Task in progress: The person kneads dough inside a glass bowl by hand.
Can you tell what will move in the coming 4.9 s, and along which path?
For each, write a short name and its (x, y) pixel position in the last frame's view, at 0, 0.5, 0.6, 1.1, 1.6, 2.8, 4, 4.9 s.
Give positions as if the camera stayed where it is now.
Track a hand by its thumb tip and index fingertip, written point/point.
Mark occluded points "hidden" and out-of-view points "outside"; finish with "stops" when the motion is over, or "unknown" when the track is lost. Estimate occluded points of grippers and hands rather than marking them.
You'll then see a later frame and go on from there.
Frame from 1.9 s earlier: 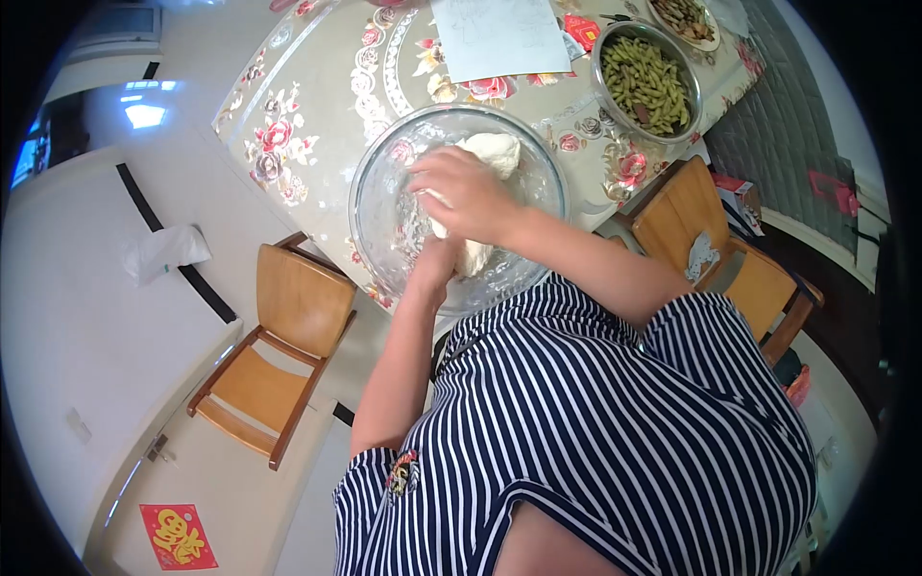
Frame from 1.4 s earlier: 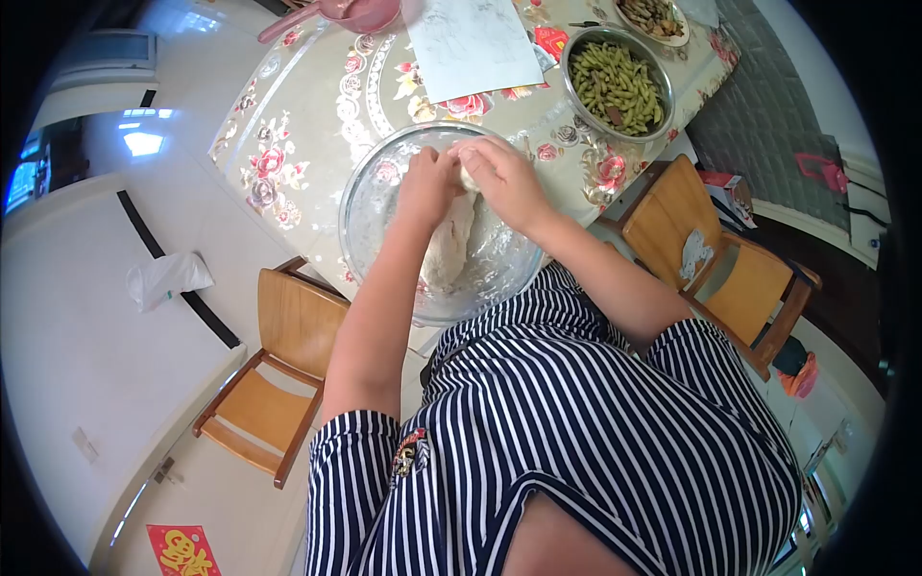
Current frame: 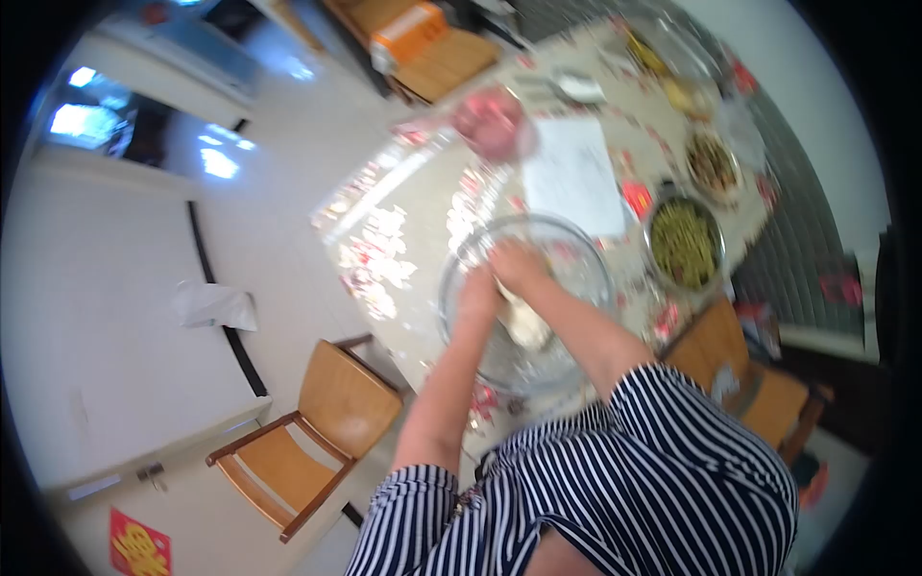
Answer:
white dough: (520, 305) (522, 354) (524, 364) (530, 395) (533, 372) (536, 379) stops
left hand: (498, 293)/(490, 271) (497, 338)/(494, 312) (501, 350)/(498, 322) (525, 390)/(497, 359) (512, 350)/(505, 339) (526, 366)/(517, 341) (534, 380)/(523, 357) (542, 409)/(521, 383)
right hand: (493, 257)/(498, 258) (493, 306)/(499, 306) (498, 318)/(505, 317) (491, 367)/(500, 362) (502, 329)/(508, 326) (518, 340)/(524, 343) (525, 361)/(524, 354) (518, 342)/(528, 342)

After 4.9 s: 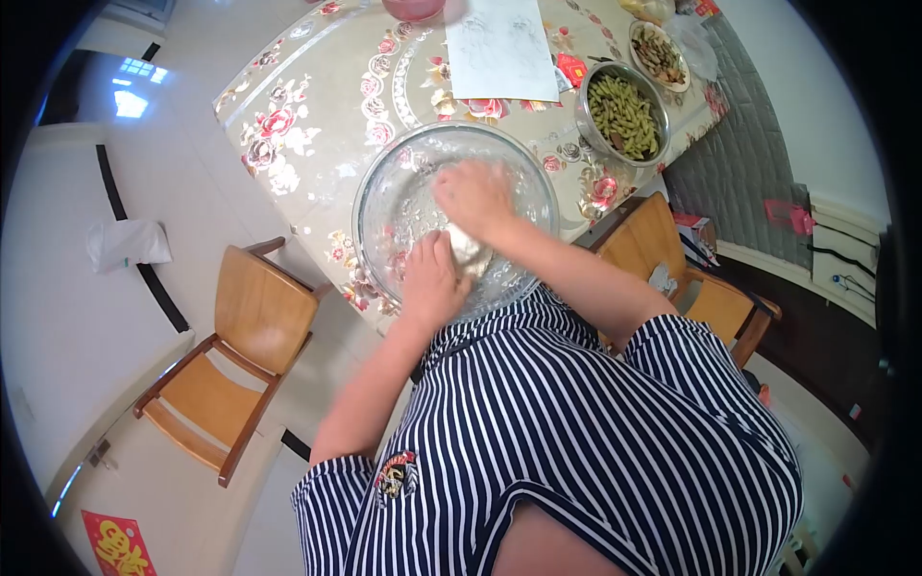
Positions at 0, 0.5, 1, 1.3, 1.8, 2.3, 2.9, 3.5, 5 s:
white dough: (467, 242) (469, 233) (465, 227) (472, 251) (479, 224) (463, 217) (476, 215) (467, 200) (482, 217)
left hand: (470, 276)/(444, 244) (444, 248)/(433, 227) (451, 233)/(420, 209) (466, 279)/(439, 248) (446, 247)/(431, 232) (459, 233)/(424, 212) (438, 227)/(426, 214) (449, 217)/(421, 197) (456, 262)/(432, 240)
right hand: (437, 192)/(449, 198) (436, 209)/(436, 203) (416, 197)/(434, 201) (438, 235)/(445, 223) (433, 212)/(442, 214) (424, 181)/(433, 193) (434, 207)/(438, 199) (419, 179)/(433, 189) (428, 221)/(436, 214)

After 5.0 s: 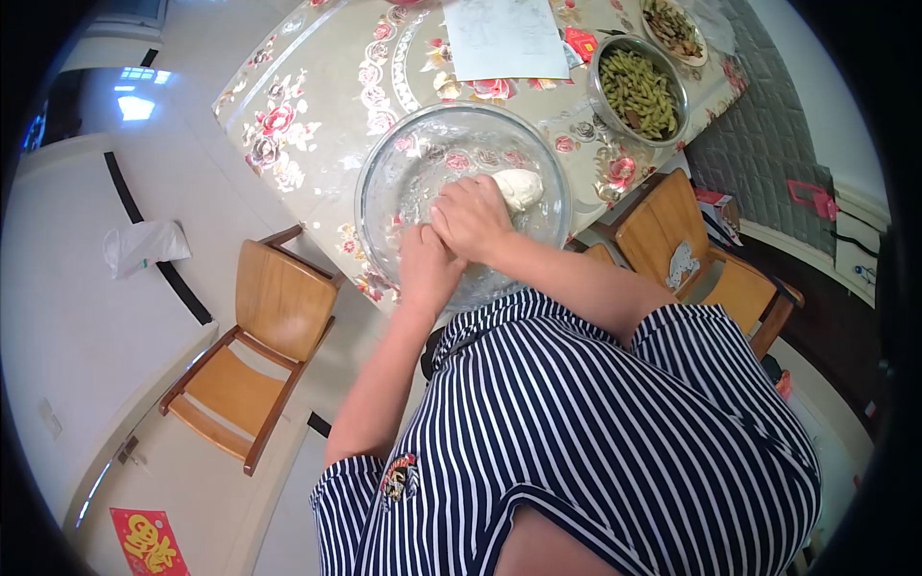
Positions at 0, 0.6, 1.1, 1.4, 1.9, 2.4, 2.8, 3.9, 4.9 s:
white dough: (491, 206) (487, 188) (478, 197) (475, 197) (470, 174) (483, 176) (484, 165) (485, 202) (469, 218)
left hand: (467, 252)/(442, 231) (449, 221)/(422, 210) (459, 239)/(431, 218) (465, 229)/(429, 214) (447, 203)/(417, 202) (473, 234)/(444, 217) (451, 206)/(422, 194) (499, 166)/(491, 126) (454, 184)/(453, 155)
right hand: (435, 213)/(444, 204) (419, 186)/(434, 188) (440, 181)/(441, 160) (456, 183)/(456, 170) (421, 154)/(436, 158) (434, 202)/(433, 195) (413, 179)/(428, 176) (529, 141)/(521, 135) (461, 155)/(465, 145)

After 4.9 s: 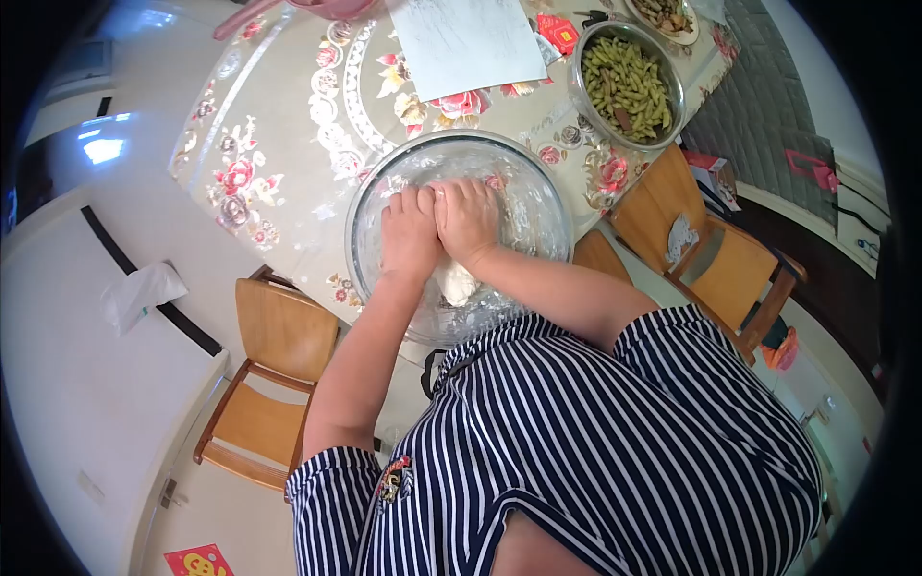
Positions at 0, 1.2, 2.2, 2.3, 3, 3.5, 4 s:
white dough: (455, 261) (443, 281) (452, 252) (455, 275) (449, 246) (449, 246) (466, 274)
left hand: (435, 223)/(429, 191) (443, 283)/(413, 242) (440, 256)/(409, 236) (453, 286)/(420, 263) (428, 235)/(411, 221) (415, 222)/(399, 214) (479, 279)/(439, 261)
right hand: (436, 195)/(439, 182) (429, 259)/(427, 244) (402, 187)/(411, 203) (406, 231)/(423, 226) (407, 206)/(419, 208) (394, 200)/(406, 199) (432, 251)/(443, 245)

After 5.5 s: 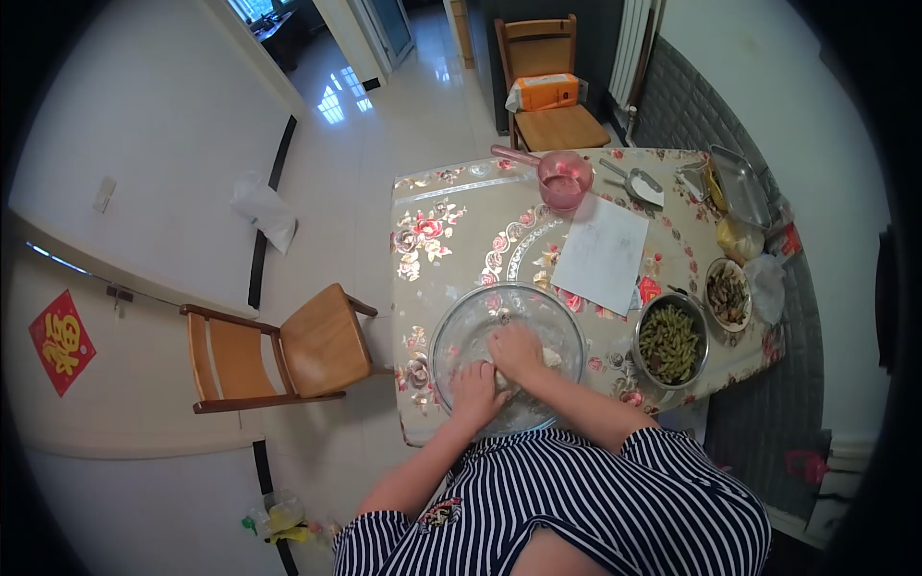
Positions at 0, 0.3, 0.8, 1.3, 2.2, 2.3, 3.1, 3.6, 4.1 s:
white dough: (511, 370) (515, 380) (516, 361) (513, 355) (523, 362) (521, 359) (526, 364) (530, 362) (524, 351)
left hand: (506, 387)/(490, 367) (489, 383)/(482, 369) (484, 368)/(481, 347) (492, 362)/(478, 349) (492, 376)/(483, 363) (495, 370)/(483, 358) (511, 401)/(491, 377) (500, 384)/(490, 373) (512, 372)/(484, 356)
right hand: (490, 339)/(498, 347) (489, 367)/(492, 369) (482, 340)/(489, 345) (481, 330)/(487, 335) (484, 348)/(491, 350) (484, 346)/(491, 348) (477, 348)/(488, 349) (493, 358)/(497, 361) (481, 342)/(493, 347)

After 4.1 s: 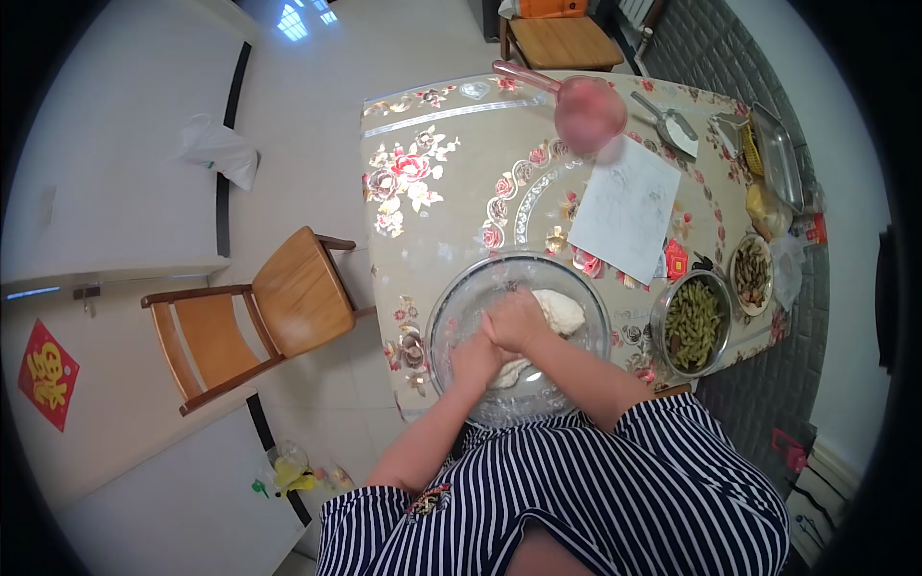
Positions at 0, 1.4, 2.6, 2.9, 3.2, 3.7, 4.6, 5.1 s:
white dough: (536, 328) (542, 328) (547, 327) (545, 322) (542, 320) (525, 338) (514, 352) (522, 336)
left hand: (522, 355)/(488, 330) (524, 353)/(502, 346) (501, 339)/(492, 329) (503, 327)/(489, 321) (511, 330)/(490, 326) (514, 311)/(496, 303) (508, 342)/(513, 295) (505, 308)/(502, 291)
right hand: (485, 318)/(498, 322) (490, 324)/(503, 327) (500, 317)/(507, 318) (496, 299)/(505, 301) (492, 296)/(501, 299) (566, 320)/(565, 288) (507, 311)/(512, 291) (506, 282)/(512, 286)

